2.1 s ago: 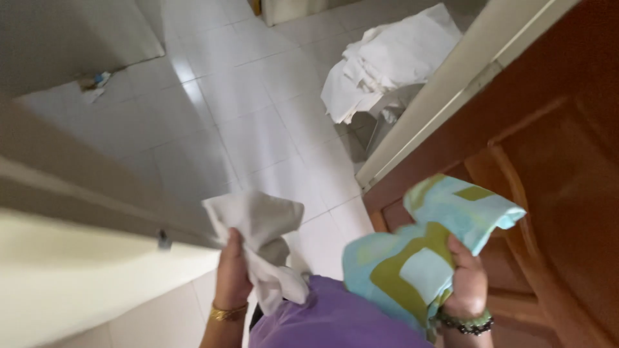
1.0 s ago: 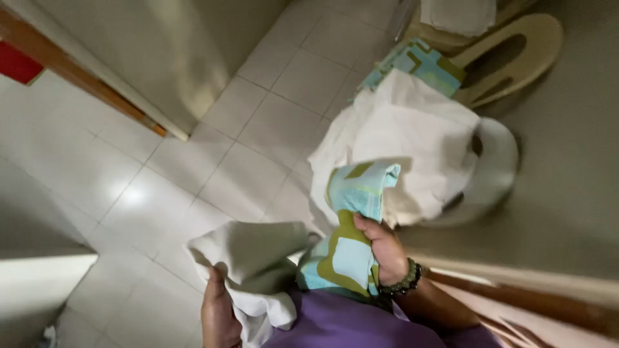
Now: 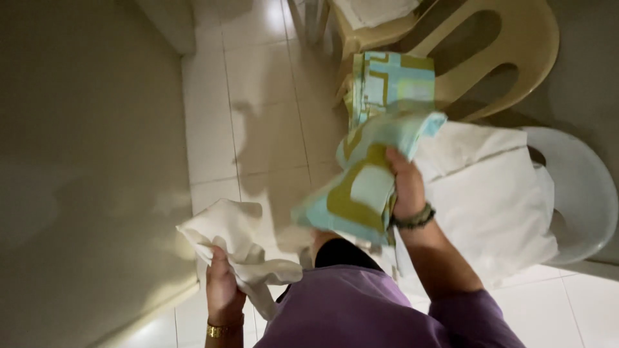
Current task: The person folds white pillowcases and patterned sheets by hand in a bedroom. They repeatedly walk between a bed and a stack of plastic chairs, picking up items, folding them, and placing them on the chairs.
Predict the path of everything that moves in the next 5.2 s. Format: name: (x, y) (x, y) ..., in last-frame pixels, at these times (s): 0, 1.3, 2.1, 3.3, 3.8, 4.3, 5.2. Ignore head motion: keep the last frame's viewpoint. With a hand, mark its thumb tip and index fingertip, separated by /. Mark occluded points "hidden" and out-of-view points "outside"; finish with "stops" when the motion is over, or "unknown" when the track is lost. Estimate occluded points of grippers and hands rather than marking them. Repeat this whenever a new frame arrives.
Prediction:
blue and green patterned sheet: (372, 179) (454, 129) (454, 129) (454, 129) (454, 129) hidden hidden
white pillowcase: (237, 249) (366, 70) (430, 4) hidden hidden hidden hidden
left hand: (214, 247)/(234, 235) (344, 52)/(346, 42) (340, 72)/(341, 70) (407, 285)/(411, 280) outside outside outside
right hand: (394, 155)/(383, 150) (385, 83)/(383, 63) (380, 77)/(382, 78) (341, 301)/(369, 328) outside outside outside

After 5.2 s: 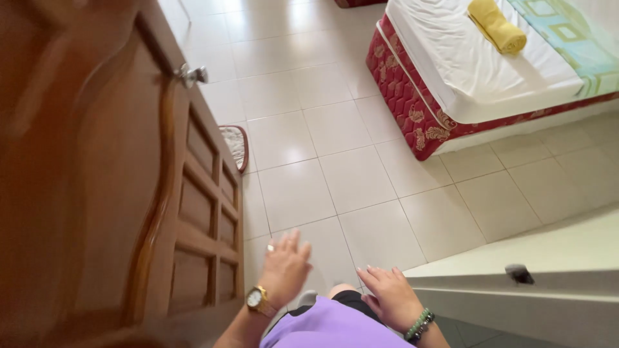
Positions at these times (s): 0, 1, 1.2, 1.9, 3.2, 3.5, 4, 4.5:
left hand: (307, 269)/(302, 252) (294, 125)/(287, 118) (293, 70)/(287, 64) (262, 5)/outside (171, 41)/(158, 42) (148, 100)/(137, 102) (145, 120)/(138, 127) (137, 118)/(130, 128)
right hand: (365, 299)/(360, 271) (343, 111)/(334, 97) (338, 80)/(330, 64) outside (204, 16)/(194, 18) (181, 74)/(176, 79) (197, 132)/(193, 136) (168, 124)/(162, 127)

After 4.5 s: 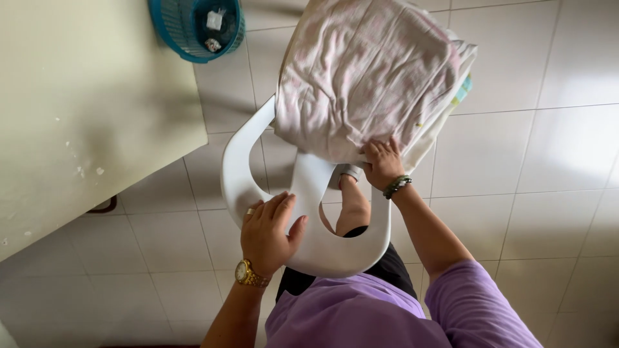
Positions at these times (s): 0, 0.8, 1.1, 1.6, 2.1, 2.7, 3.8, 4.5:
pale pink patterned towel: (368, 82) (324, 242) (324, 247) (324, 258) (218, 266) (252, 243) (260, 226) (243, 237)
folded white sheet: (432, 130) (432, 130) (432, 130) (432, 130) (432, 130) (265, 119) (276, 89) (273, 101)
left hand: (306, 215)/(293, 194) (328, 252)/(328, 224) (330, 255)/(313, 230) (321, 282)/(328, 266) (232, 282)/(235, 268) (261, 284)/(261, 273) (265, 257)/(264, 245) (260, 267)/(259, 256)
right hand: (364, 164)/(362, 153) (404, 258)/(384, 249) (434, 253)/(424, 252) (458, 205)/(452, 204) (358, 154)/(365, 143) (321, 131)/(315, 118) (294, 151)/(292, 138) (309, 136)/(322, 125)

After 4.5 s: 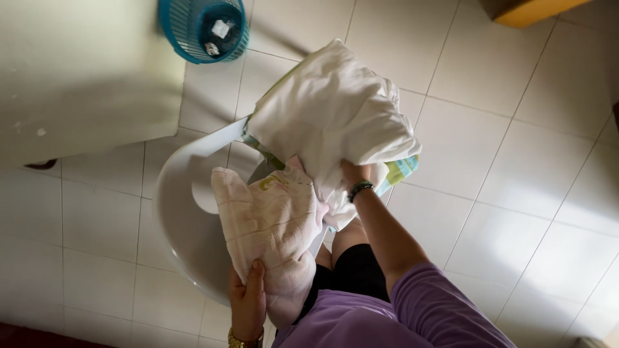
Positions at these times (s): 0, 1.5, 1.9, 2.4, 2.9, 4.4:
pale pink patterned towel: (273, 232) (278, 305) outside outside outside outside
folded white sheet: (334, 116) outside outside outside outside outside
left hand: (256, 265)/(256, 252) (308, 304)/(305, 283) outside/(288, 326) outside outside outside
right hand: (343, 162)/(356, 158) (353, 263)/(393, 226) outside/(302, 343) outside/(352, 341) outside outside

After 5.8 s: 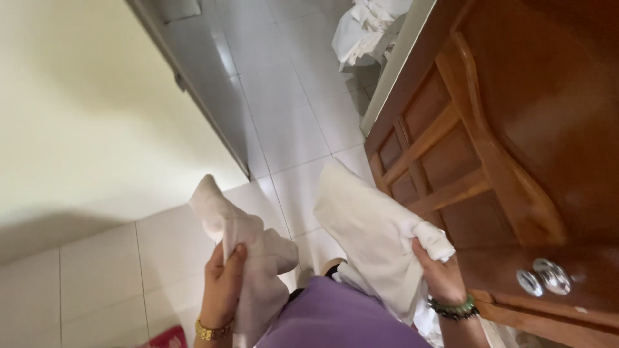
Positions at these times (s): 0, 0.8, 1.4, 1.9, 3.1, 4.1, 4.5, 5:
pale pink patterned towel: (247, 256) (274, 31) outside outside outside outside outside outside
folded white sheet: (372, 237) (329, 105) (402, 47) (445, 60) (438, 121) stops
left hand: (241, 249)/(248, 237) (263, 56)/(263, 54) outside outside outside outside outside outside
right hand: (416, 244)/(421, 231) (354, 71)/(357, 67) outside (392, 39)/(394, 28) outside outside outside outside

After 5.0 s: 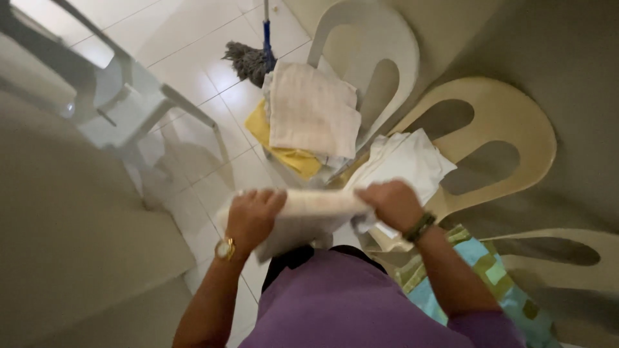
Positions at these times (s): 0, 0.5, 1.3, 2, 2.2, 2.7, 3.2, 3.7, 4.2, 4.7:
pale pink patterned towel: (309, 215) (325, 116) (415, 154) (415, 154) (415, 154) hidden hidden hidden hidden hidden
left hand: (276, 201)/(283, 196) (299, 167)/(306, 160) (356, 197)/(358, 190) outside outside outside outside outside outside outside
right hand: (370, 199)/(358, 193) (375, 181)/(368, 177) (382, 264)/(393, 247) outside outside outside outside outside outside outside

